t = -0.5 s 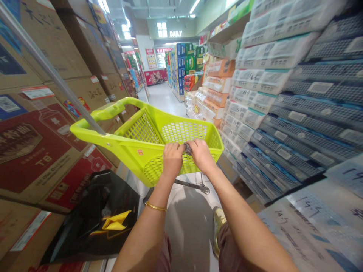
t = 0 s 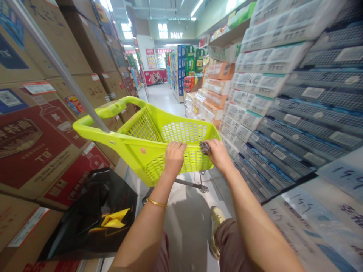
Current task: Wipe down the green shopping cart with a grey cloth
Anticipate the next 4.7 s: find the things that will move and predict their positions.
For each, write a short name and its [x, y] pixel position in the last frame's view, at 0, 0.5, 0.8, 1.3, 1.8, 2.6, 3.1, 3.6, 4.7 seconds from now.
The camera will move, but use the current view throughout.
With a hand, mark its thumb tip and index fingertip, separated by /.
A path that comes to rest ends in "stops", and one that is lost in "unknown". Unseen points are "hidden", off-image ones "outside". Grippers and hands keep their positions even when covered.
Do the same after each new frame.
grey cloth: [204, 147] [192, 147] [203, 147] [192, 147] [190, 147] [182, 147] [187, 147] [181, 146] [173, 145]
left hand: [186, 149]/[187, 147] [184, 148]/[185, 147] [185, 149]/[187, 147] [184, 149]/[186, 147] [184, 149]/[186, 146] [174, 147]/[174, 145] [170, 149]/[173, 144] stops
right hand: [209, 150]/[202, 144] [198, 150]/[191, 143] [209, 150]/[202, 143] [198, 150]/[191, 143] [197, 151]/[190, 143] [186, 150]/[181, 142] [191, 150]/[185, 143] [185, 149]/[179, 143] [177, 149]/[171, 141]

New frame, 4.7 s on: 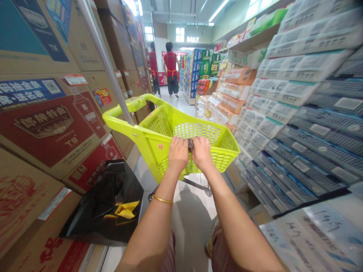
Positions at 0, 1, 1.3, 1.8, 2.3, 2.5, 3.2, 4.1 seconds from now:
lime green shopping cart: [175, 138] [175, 139] [176, 139] [175, 139] [176, 139] [175, 138] [178, 138] [183, 143]
grey cloth: [191, 144] [198, 146] [202, 148] [180, 143] [195, 146] [187, 143] [201, 146] [192, 147]
left hand: [187, 146]/[188, 144] [186, 146]/[188, 144] [179, 141]/[180, 140] [174, 141]/[175, 144] [176, 140]/[177, 143] [175, 141]/[178, 143] [179, 140]/[180, 143] [180, 141]/[180, 139]
right hand: [194, 148]/[189, 139] [202, 149]/[196, 142] [205, 150]/[200, 143] [184, 147]/[179, 138] [199, 148]/[194, 141] [192, 146]/[186, 139] [205, 147]/[200, 141] [196, 149]/[189, 142]

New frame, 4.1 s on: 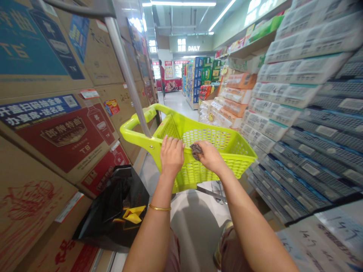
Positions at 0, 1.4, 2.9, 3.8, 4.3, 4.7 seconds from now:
grey cloth: [196, 151] [192, 150] [186, 150] [174, 148] stops
left hand: [184, 146]/[184, 144] [178, 144]/[179, 148] [169, 143]/[170, 142] [166, 142]/[168, 146] stops
right hand: [199, 153]/[193, 146] [194, 153]/[189, 146] [191, 153]/[183, 145] [178, 150]/[172, 142] stops

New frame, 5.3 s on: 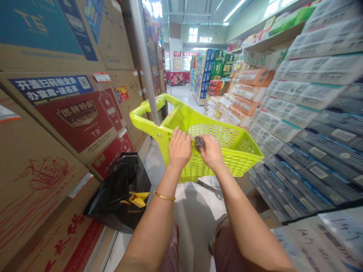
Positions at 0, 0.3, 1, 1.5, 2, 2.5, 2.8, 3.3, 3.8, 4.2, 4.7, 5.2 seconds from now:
grey cloth: [199, 143] [195, 141] [197, 142] [212, 146] [196, 141] [212, 147] [194, 141] [209, 146] [193, 141] [211, 147] [193, 141] [212, 145]
right hand: [202, 147]/[196, 137] [198, 145]/[193, 136] [200, 146]/[195, 137] [212, 148]/[209, 141] [198, 145]/[193, 136] [214, 148]/[210, 143] [198, 145]/[193, 137] [209, 147]/[206, 142] [195, 144]/[190, 137] [210, 148]/[208, 142] [196, 144]/[191, 136] [214, 147]/[211, 141]

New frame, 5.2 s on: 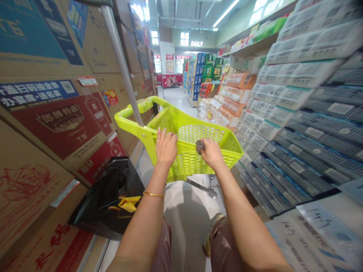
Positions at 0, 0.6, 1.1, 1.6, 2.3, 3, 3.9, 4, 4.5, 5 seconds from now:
grey cloth: [200, 147] [199, 147] [192, 145] [213, 149] [209, 148] [193, 148] [191, 148] [193, 149] [193, 149] [200, 151]
left hand: [176, 139]/[178, 140] [188, 145]/[188, 147] [188, 146]/[190, 147] [192, 145]/[192, 147] [193, 144]/[193, 147] [189, 147]/[191, 148] stops
right hand: [202, 148]/[199, 142] [203, 150]/[198, 143] [196, 148]/[192, 141] [214, 151]/[212, 145] [208, 150]/[206, 144] [196, 150]/[193, 145] [194, 151]/[192, 146] [195, 152]/[194, 147] [196, 152]/[196, 148] [203, 154]/[202, 151]

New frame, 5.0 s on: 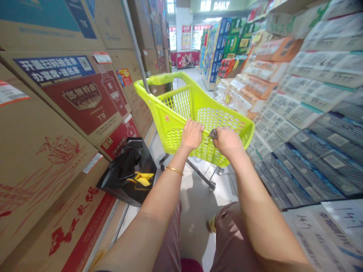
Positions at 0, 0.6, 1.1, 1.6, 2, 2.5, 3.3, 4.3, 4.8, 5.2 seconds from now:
grey cloth: [213, 134] [204, 131] [218, 136] [223, 138] [217, 136] [229, 140] [228, 141] [213, 145] stops
left hand: [203, 128]/[202, 131] [201, 129]/[202, 132] [209, 133]/[211, 134] [213, 133]/[211, 135] [212, 135]/[213, 136] [216, 133]/[214, 135] [214, 131]/[213, 135] [203, 133]/[203, 137] [206, 139]/[207, 142] [208, 139]/[208, 142]
right hand: [216, 138]/[216, 135] [207, 135]/[205, 130] [218, 140]/[217, 135] [225, 143]/[223, 136] [220, 139]/[218, 132] [231, 145]/[229, 137] [229, 145]/[226, 136] [216, 148]/[209, 140] [213, 147]/[208, 140] [216, 148]/[209, 142]

